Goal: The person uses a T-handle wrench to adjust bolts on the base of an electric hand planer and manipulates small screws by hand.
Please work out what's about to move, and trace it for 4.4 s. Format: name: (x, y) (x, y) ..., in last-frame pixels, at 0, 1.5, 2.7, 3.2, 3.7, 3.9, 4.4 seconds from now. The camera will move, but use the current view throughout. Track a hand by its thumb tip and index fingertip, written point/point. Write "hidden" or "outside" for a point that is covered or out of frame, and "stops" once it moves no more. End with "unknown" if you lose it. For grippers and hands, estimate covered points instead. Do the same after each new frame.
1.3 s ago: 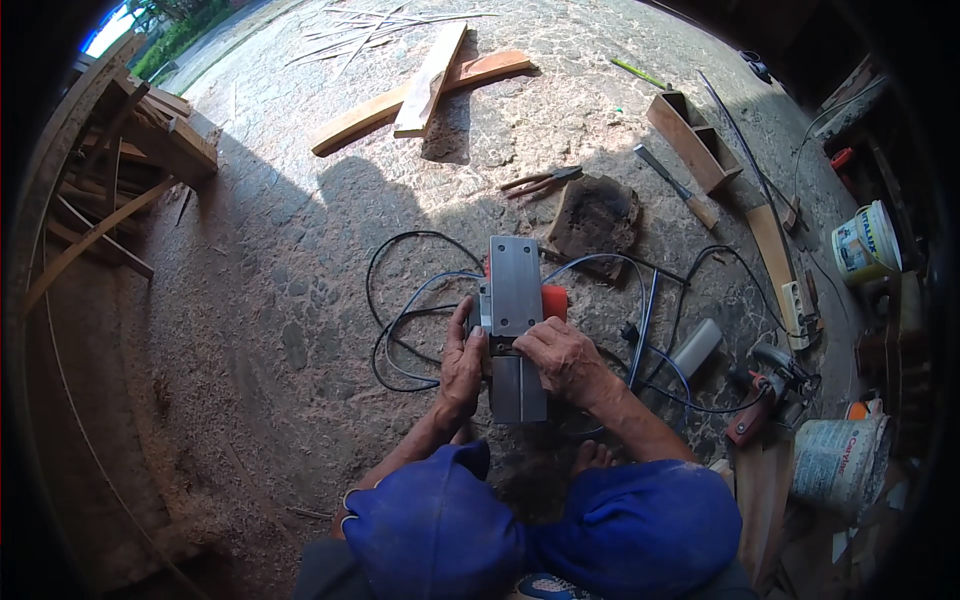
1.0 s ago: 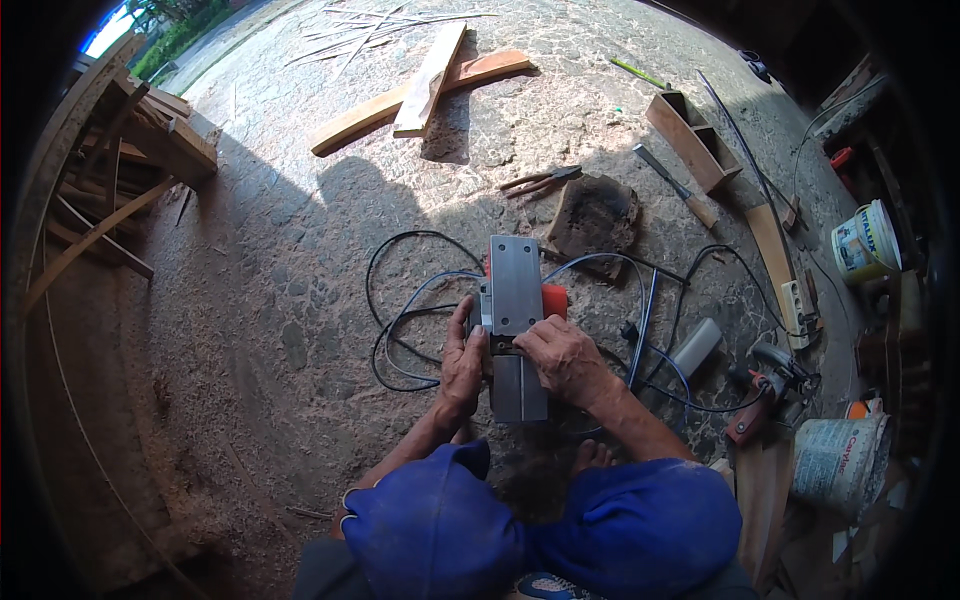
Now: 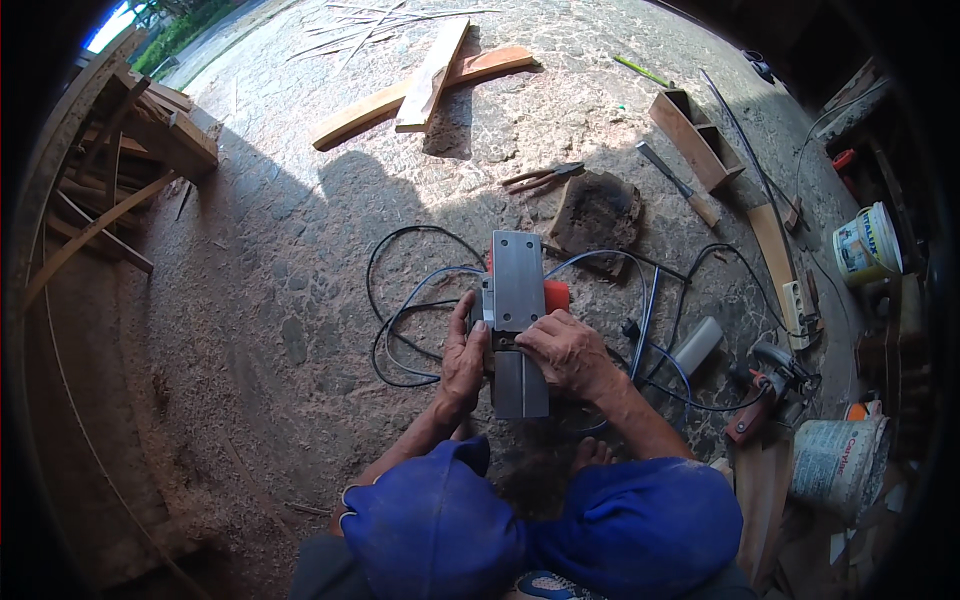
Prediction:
T-handle wrench: (650, 306) (650, 306) (664, 306) (696, 268) (616, 285) (611, 287) (590, 292)
right hand: (525, 350)/(527, 342) (615, 310)/(617, 303) (655, 306)/(651, 301) (631, 296)/(617, 293) (558, 314)/(548, 309) (554, 320)/(544, 308) (547, 327)/(547, 309)

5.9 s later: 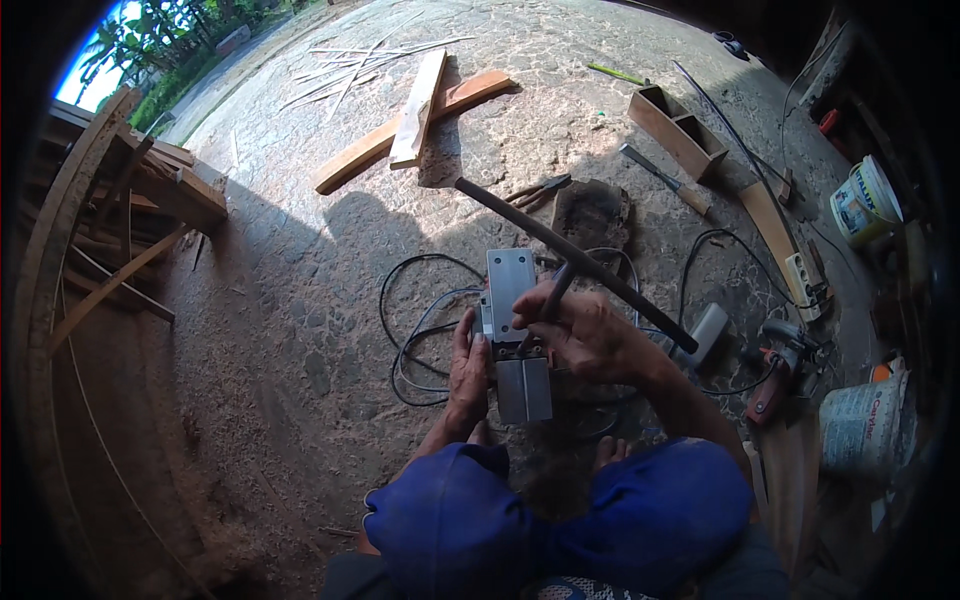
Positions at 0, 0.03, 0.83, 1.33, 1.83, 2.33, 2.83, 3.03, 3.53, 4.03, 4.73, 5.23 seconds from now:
T-handle wrench: (558, 291) (558, 291) (558, 296) (489, 206) (561, 286) (549, 278) (549, 302) (547, 283) (572, 311) (550, 298) (526, 269) (518, 226)
right hand: (526, 337)/(524, 315) (526, 338)/(525, 315) (534, 333)/(546, 322) (484, 257)/(473, 246) (520, 326)/(517, 321) (520, 327)/(508, 307) (490, 323)/(505, 311) (504, 322)/(502, 308) (509, 328)/(521, 312) (521, 329)/(525, 316) (511, 322)/(533, 306) (523, 289)/(513, 267)

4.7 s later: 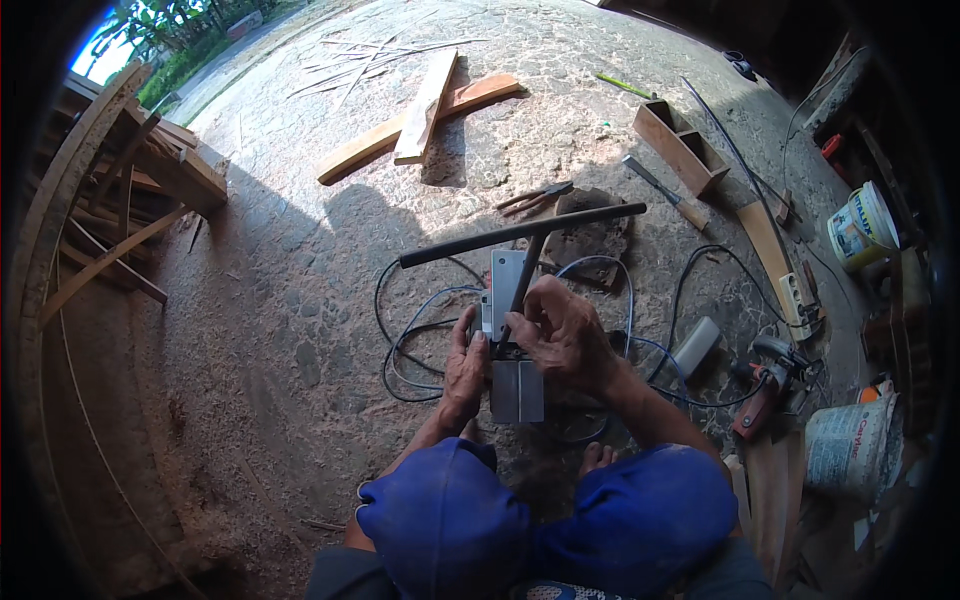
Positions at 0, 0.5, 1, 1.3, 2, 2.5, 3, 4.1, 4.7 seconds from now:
T-handle wrench: (528, 270) (524, 227) (598, 288) (594, 288) (616, 305) (599, 305) (599, 281) (614, 276) (609, 283)
right hand: (510, 322)/(533, 307) (525, 290)/(516, 267) (565, 323)/(562, 308) (561, 320)/(557, 306) (542, 311)/(558, 311) (556, 336)/(551, 328) (554, 318)/(554, 310) (621, 281)/(595, 246) (628, 284)/(583, 307)

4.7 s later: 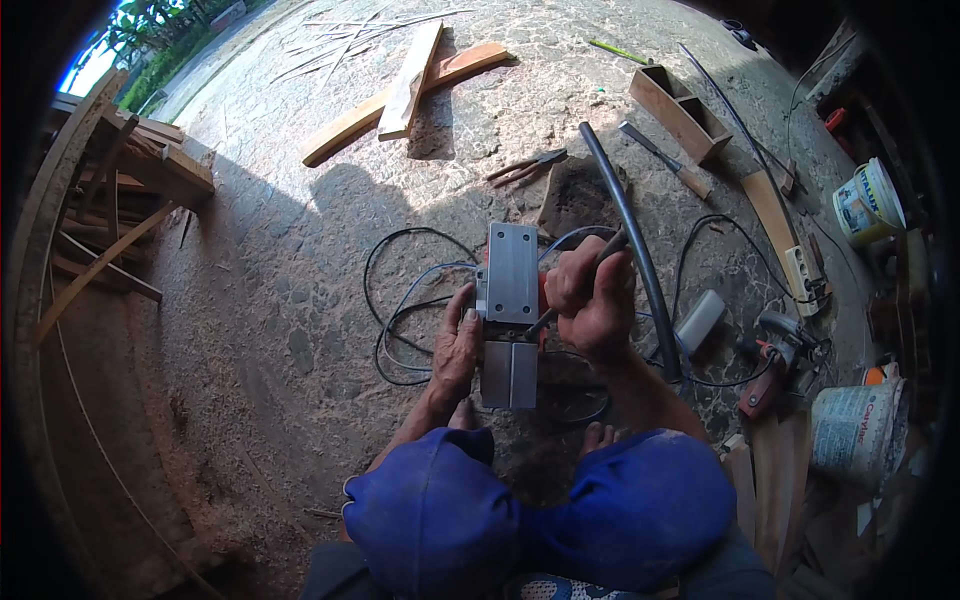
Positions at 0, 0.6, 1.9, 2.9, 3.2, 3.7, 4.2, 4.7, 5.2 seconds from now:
T-handle wrench: (602, 258) (610, 244) (602, 259) (587, 255) (591, 258) (574, 258) (563, 256) (575, 230) (536, 266)
right hand: (623, 259)/(575, 285) (626, 244)/(575, 249) (595, 260)/(568, 255) (586, 252)/(556, 244) (595, 259)/(555, 242) (570, 260)/(545, 251) (583, 262)/(522, 254) (596, 219)/(543, 198) (559, 282)/(549, 262)

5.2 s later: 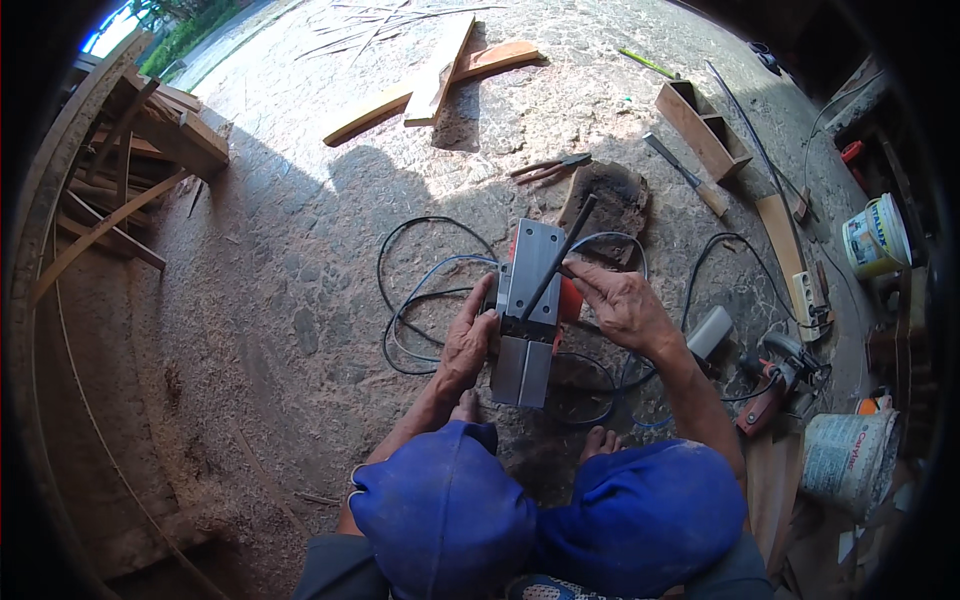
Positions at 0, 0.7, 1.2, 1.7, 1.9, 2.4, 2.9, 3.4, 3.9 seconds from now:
T-handle wrench: (561, 265) (561, 270) (593, 285) (634, 295) (641, 325) (628, 333) stops
right hand: (580, 283)/(572, 263) (582, 289)/(569, 268) (606, 296)/(598, 279) (632, 293)/(625, 281) (637, 308)/(641, 295) (561, 338)/(561, 332) (559, 338)/(560, 333) (530, 332)/(528, 328) (540, 333)/(541, 332)

